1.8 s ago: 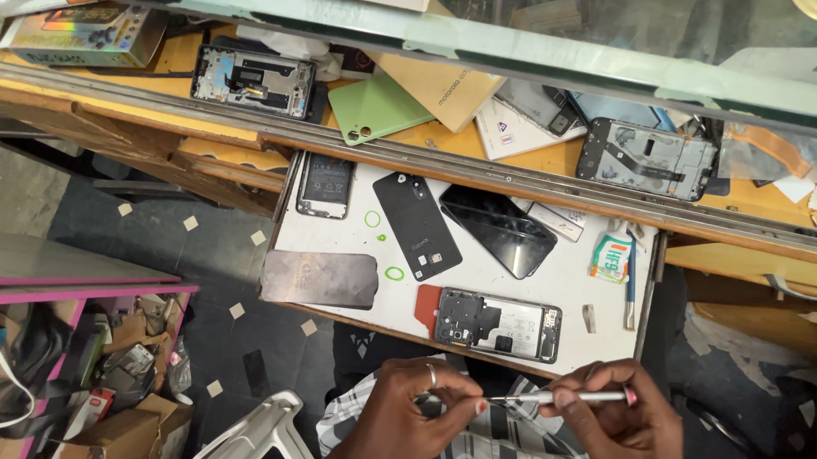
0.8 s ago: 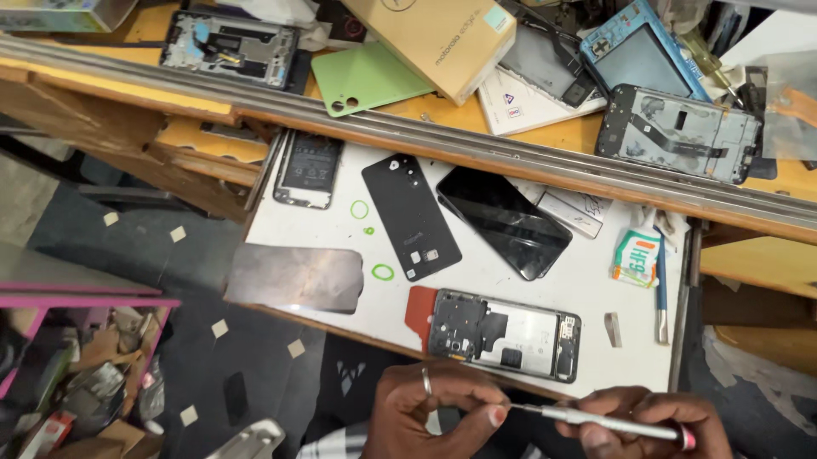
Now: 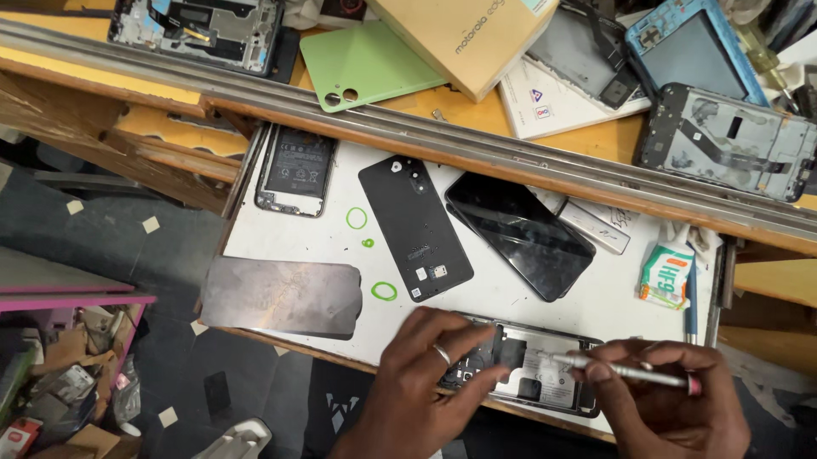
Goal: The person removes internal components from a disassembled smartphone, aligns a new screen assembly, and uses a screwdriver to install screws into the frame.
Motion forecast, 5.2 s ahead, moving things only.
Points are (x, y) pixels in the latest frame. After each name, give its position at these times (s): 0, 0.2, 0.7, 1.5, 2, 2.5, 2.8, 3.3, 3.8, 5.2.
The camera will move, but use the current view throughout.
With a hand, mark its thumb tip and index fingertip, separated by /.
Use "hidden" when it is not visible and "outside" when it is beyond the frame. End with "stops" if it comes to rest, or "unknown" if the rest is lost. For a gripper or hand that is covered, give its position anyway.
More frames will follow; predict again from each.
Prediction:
silver precision screwdriver with pink cap: (623, 371) (605, 365) (575, 357) (546, 325) (544, 328) (544, 320) (545, 316) (513, 255) (526, 251) (612, 365)
left hand: (499, 379)/(492, 336) (486, 358)/(480, 318) (489, 359)/(483, 317) (485, 356)/(485, 333) (487, 357)/(486, 332) (485, 356)/(480, 336) (489, 355)/(487, 329) (487, 358)/(485, 334) (488, 357)/(485, 335) (494, 357)/(495, 349)
right hand: (606, 363)/(636, 355) (593, 351)/(633, 349) (555, 355)/(589, 343) (528, 336)/(543, 318) (523, 358)/(535, 316) (535, 356)/(527, 327) (528, 330)/(544, 313) (496, 261)/(519, 251) (506, 255)/(528, 243) (610, 361)/(639, 344)

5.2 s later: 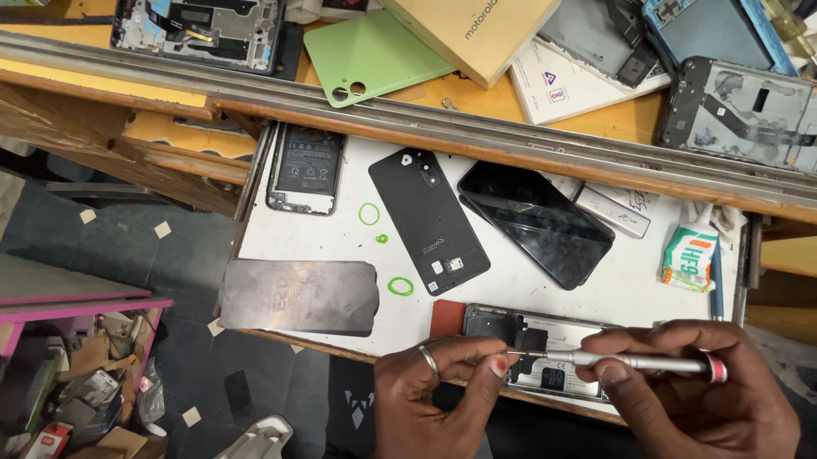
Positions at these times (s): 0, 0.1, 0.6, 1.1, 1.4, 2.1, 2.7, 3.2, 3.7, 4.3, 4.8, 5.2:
silver precision screwdriver with pink cap: (625, 361) (629, 364) (613, 381) (615, 432) (615, 458) (609, 447) (573, 425) (569, 427) (570, 426) stops
left hand: (498, 356)/(499, 348) (499, 358)/(500, 347) (500, 383)/(503, 366) (510, 436)/(508, 422) outside/(511, 451) outside/(539, 432) (488, 390)/(481, 363) (488, 389)/(482, 363) (491, 389)/(485, 363) (490, 388)/(483, 362) (491, 389)/(475, 339) (490, 389)/(474, 334)
right hand: (623, 357)/(653, 338) (625, 359)/(656, 338) (597, 384)/(614, 358) (608, 410)/(635, 400) (605, 436)/(635, 427) (621, 434)/(624, 415) (564, 414)/(592, 416) (550, 415)/(592, 410) (555, 415)/(599, 408) (556, 408)/(600, 404) (561, 408)/(597, 407) (565, 408)/(600, 404)

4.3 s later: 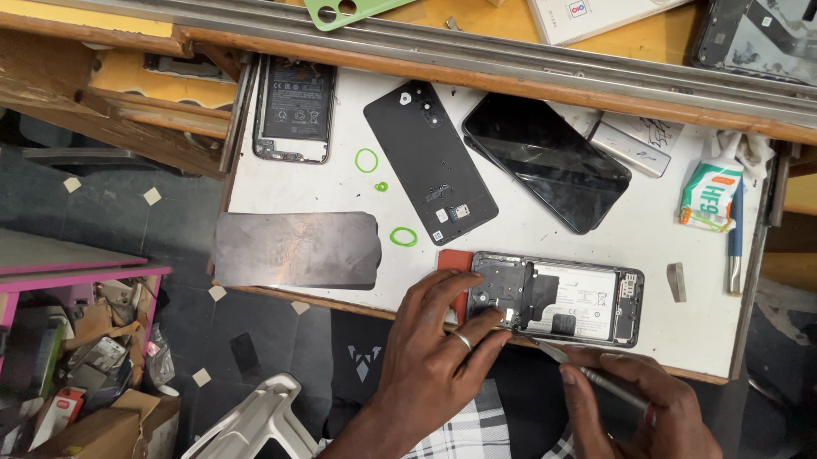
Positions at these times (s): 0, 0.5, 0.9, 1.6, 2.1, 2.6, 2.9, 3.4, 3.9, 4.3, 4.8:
silver precision screwdriver with pink cap: (590, 375) (594, 375) (595, 374) (601, 366) (602, 360) (604, 355) (605, 352) (604, 365) (577, 381) (567, 372) (570, 378)
left hand: (504, 343)/(495, 316) (504, 343)/(487, 292) (504, 344)/(487, 287) (506, 345)/(486, 288) (504, 343)/(486, 287) (504, 345)/(487, 287) (504, 344)/(487, 288) (502, 344)/(486, 287) (514, 352)/(486, 270) (509, 352)/(486, 252) (505, 351)/(480, 252)
right hand: (574, 361)/(624, 355) (580, 361)/(620, 358) (584, 360)/(623, 355) (589, 357)/(626, 346) (596, 354)/(629, 337) (599, 349)/(631, 330) (602, 347)/(630, 326) (589, 358)/(628, 348) (562, 372)/(585, 372) (551, 380)/(564, 362) (542, 364)/(563, 363)

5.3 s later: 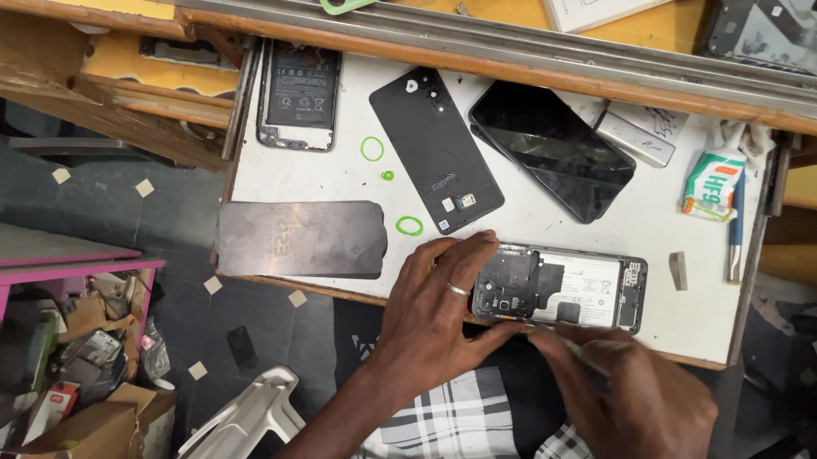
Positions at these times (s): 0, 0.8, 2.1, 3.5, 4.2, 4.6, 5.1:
silver precision screwdriver with pink cap: (580, 353) (578, 356) (606, 217) (587, 248) (577, 244) stops
left hand: (516, 336)/(490, 238) (515, 336)/(494, 240) (516, 337)/(494, 247) (517, 339)/(465, 226) (519, 340)/(471, 230) (519, 336)/(488, 256) (521, 337)/(488, 253)
right hand: (546, 340)/(583, 336) (561, 357)/(582, 356) (586, 213)/(630, 205) (595, 237)/(611, 233) (577, 238)/(592, 233) stops

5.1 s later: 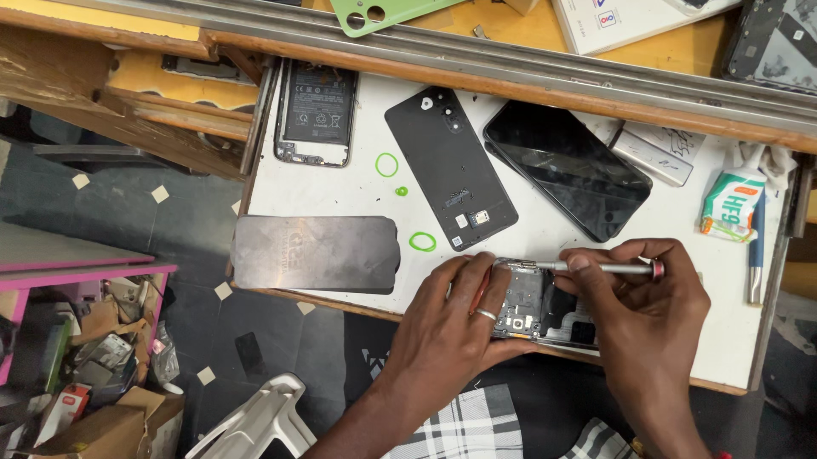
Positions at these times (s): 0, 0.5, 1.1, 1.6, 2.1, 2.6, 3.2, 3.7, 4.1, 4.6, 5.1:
silver precision screwdriver with pink cap: (591, 266) (592, 272) (589, 267) (526, 263) hidden hidden (589, 205) (533, 165) (551, 163) (607, 272) (571, 313)
left hand: (530, 356)/(499, 271) (530, 357)/(498, 272) (529, 359)/(498, 273) (525, 355)/(489, 264) (522, 354)/(478, 252) (521, 354)/(478, 252) (526, 353)/(484, 257) (525, 354)/(485, 257) (527, 362)/(484, 263) (516, 356)/(481, 263) (490, 354)/(484, 280)
right hand: (583, 258)/(608, 254) (575, 274)/(610, 258) (584, 273)/(611, 253) (516, 297)/(548, 280) (521, 297)/(526, 258) (536, 301)/(529, 270) (555, 215)/(587, 200) (510, 162)/(537, 155) (530, 157)/(561, 150) (605, 264)/(621, 261) (566, 314)/(583, 296)

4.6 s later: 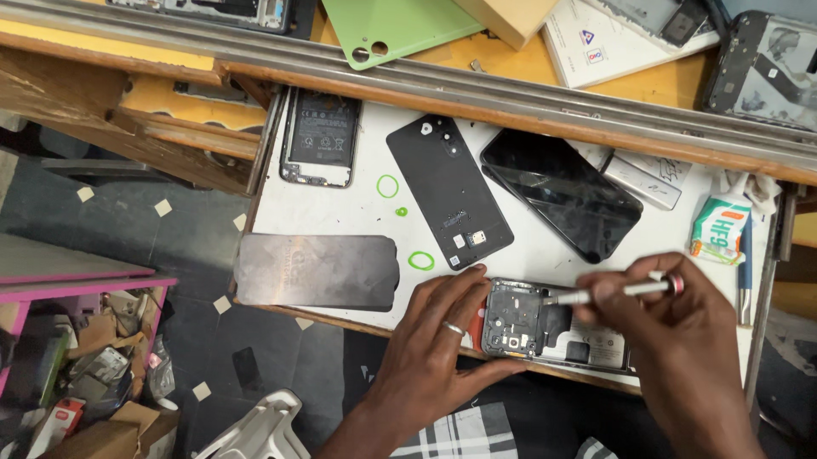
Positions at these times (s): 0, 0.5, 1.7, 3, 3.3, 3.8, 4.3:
silver precision screwdriver with pink cap: (606, 292) (572, 332) (572, 328) (583, 325) (573, 329) (574, 330) (573, 336)
left hand: (518, 374)/(484, 282) (492, 372)/(487, 299) (486, 355)/(486, 303) (485, 347)/(492, 293) (478, 348)/(491, 292) (480, 349)/(489, 286) (480, 348)/(489, 282)
right hand: (605, 284)/(620, 281) (567, 332)/(584, 315) (561, 331)/(579, 315) (571, 327)/(591, 306) (560, 333)/(583, 311) (559, 332)/(585, 312) (557, 338)/(582, 320)

